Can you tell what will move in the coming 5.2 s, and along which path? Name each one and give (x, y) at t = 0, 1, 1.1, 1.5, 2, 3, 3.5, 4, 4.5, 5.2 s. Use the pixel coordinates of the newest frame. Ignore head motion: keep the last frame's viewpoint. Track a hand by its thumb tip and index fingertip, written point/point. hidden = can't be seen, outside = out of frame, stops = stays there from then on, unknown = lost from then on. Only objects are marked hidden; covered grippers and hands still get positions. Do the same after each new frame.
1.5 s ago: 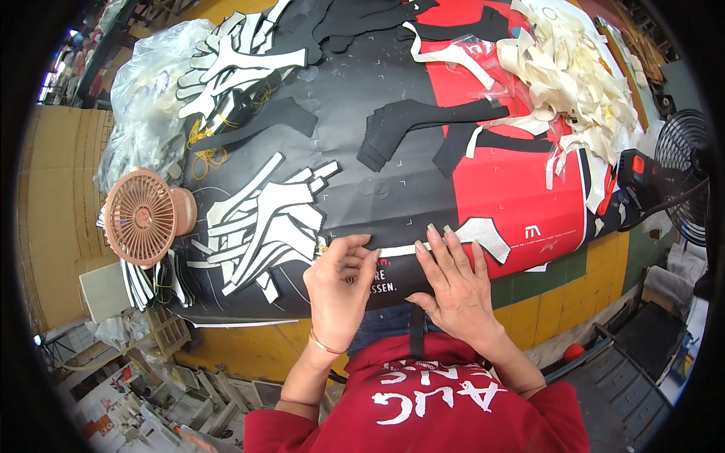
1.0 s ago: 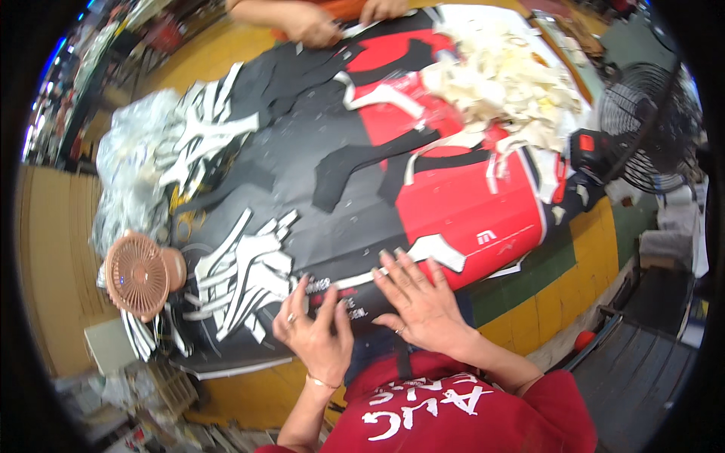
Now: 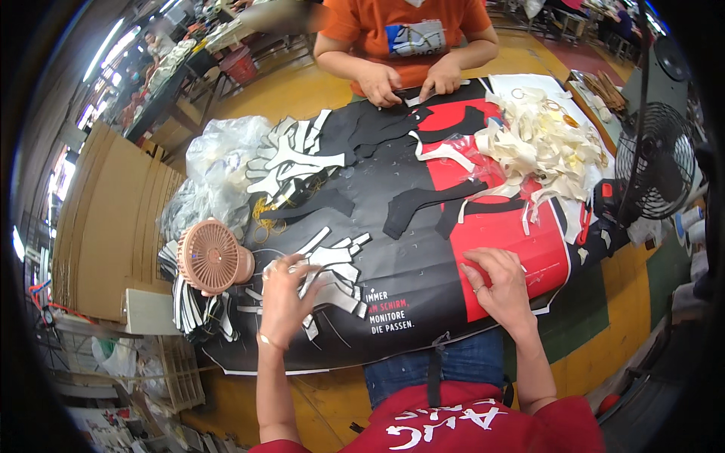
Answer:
black Y-shaped fabric piece: (412, 200) (448, 273) (465, 272) stops
white Y-shaped adhesive lining: hidden (570, 225) (569, 221) (520, 273) (469, 310) (475, 337) (471, 274) stops
left hand: (317, 282)/(313, 268) (437, 294)/(439, 267) (463, 314)/(453, 270) (473, 322)/(455, 273) (458, 324)/(458, 300) (439, 349)/(445, 343) (450, 286)/(457, 276) stops
right hand: (468, 269)/(469, 256) (567, 232)/(589, 225) (565, 231)/(588, 217) (517, 306)/(524, 292) (488, 310)/(491, 304) (497, 336)/(503, 336) (492, 283)/(487, 270) (485, 277)/(495, 259) (483, 277)/(496, 257) (496, 291)/(509, 259)

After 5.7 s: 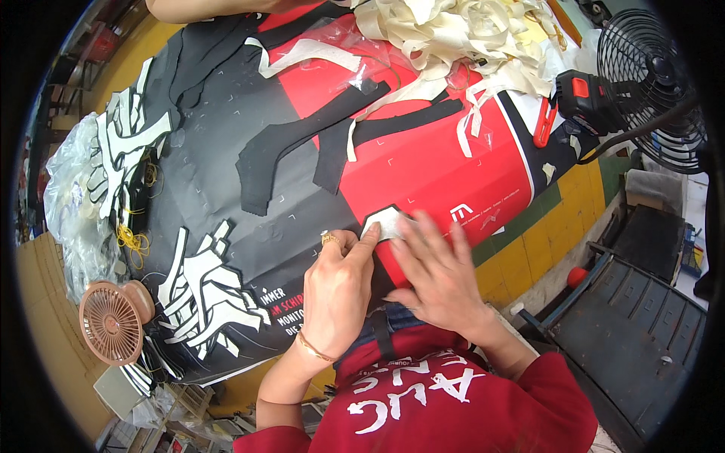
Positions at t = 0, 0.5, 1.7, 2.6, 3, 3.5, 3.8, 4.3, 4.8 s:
left hand: (368, 251)/(376, 228) (358, 256)/(352, 231) (324, 282)/(317, 269) (312, 287)/(305, 296) (313, 284)/(306, 295) (314, 282)/(308, 291) (301, 297)/(294, 299) (295, 291)/(292, 299) (297, 292)/(285, 288)
right hand: (387, 291)/(390, 237) (374, 279)/(373, 218) (360, 300)/(350, 248) (360, 299)/(352, 246) (362, 297)/(354, 246) (340, 315)/(325, 270) (343, 309)/(324, 270) (342, 308)/(323, 269) (341, 307)/(319, 267)

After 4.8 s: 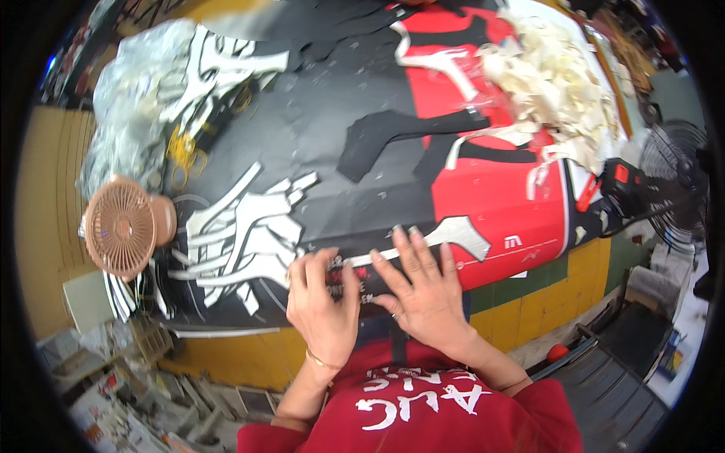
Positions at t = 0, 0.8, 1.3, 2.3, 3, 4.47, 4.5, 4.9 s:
black Y-shaped fabric piece: (453, 230) (422, 265) (259, 257) stops
white Y-shaped adhesive lining: (455, 230) (420, 264) (259, 257) stops
white Y-shaped adhesive lining: hidden hidden hidden (566, 158) (563, 157) (493, 241) (491, 237) (512, 233)
left hand: (345, 268)/(335, 261) (398, 268)/(397, 250) (209, 246)/(175, 225) (439, 272)/(443, 243) (457, 258)/(466, 236) (492, 243)/(488, 234) (492, 246)/(487, 229) (476, 292)/(483, 274)
right hand: (377, 297)/(374, 252) (423, 274)/(430, 232) (552, 198)/(557, 196) (576, 162)/(583, 155) (581, 141)/(588, 128) (515, 261)/(517, 228) (510, 257)/(514, 228) (490, 280)/(515, 254)

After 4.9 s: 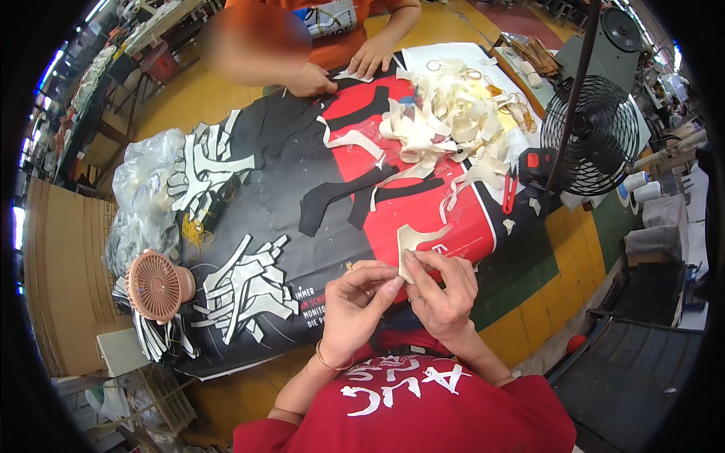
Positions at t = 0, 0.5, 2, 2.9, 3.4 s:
white Y-shaped adhesive lining: (409, 239) (396, 248) (617, 298) (379, 296) (376, 301)
black Y-shaped fabric piece: (364, 198) (364, 198) (369, 196) (365, 267) (365, 267)
left hand: (395, 284)/(399, 272) (383, 283)/(388, 275) (432, 197)/(430, 191) (357, 306)/(343, 276) (359, 319)/(351, 313)
right hand: (408, 276)/(408, 250) (398, 280)/(393, 257) (634, 311)/(632, 291) (390, 300)/(382, 288) (390, 290)/(387, 287)

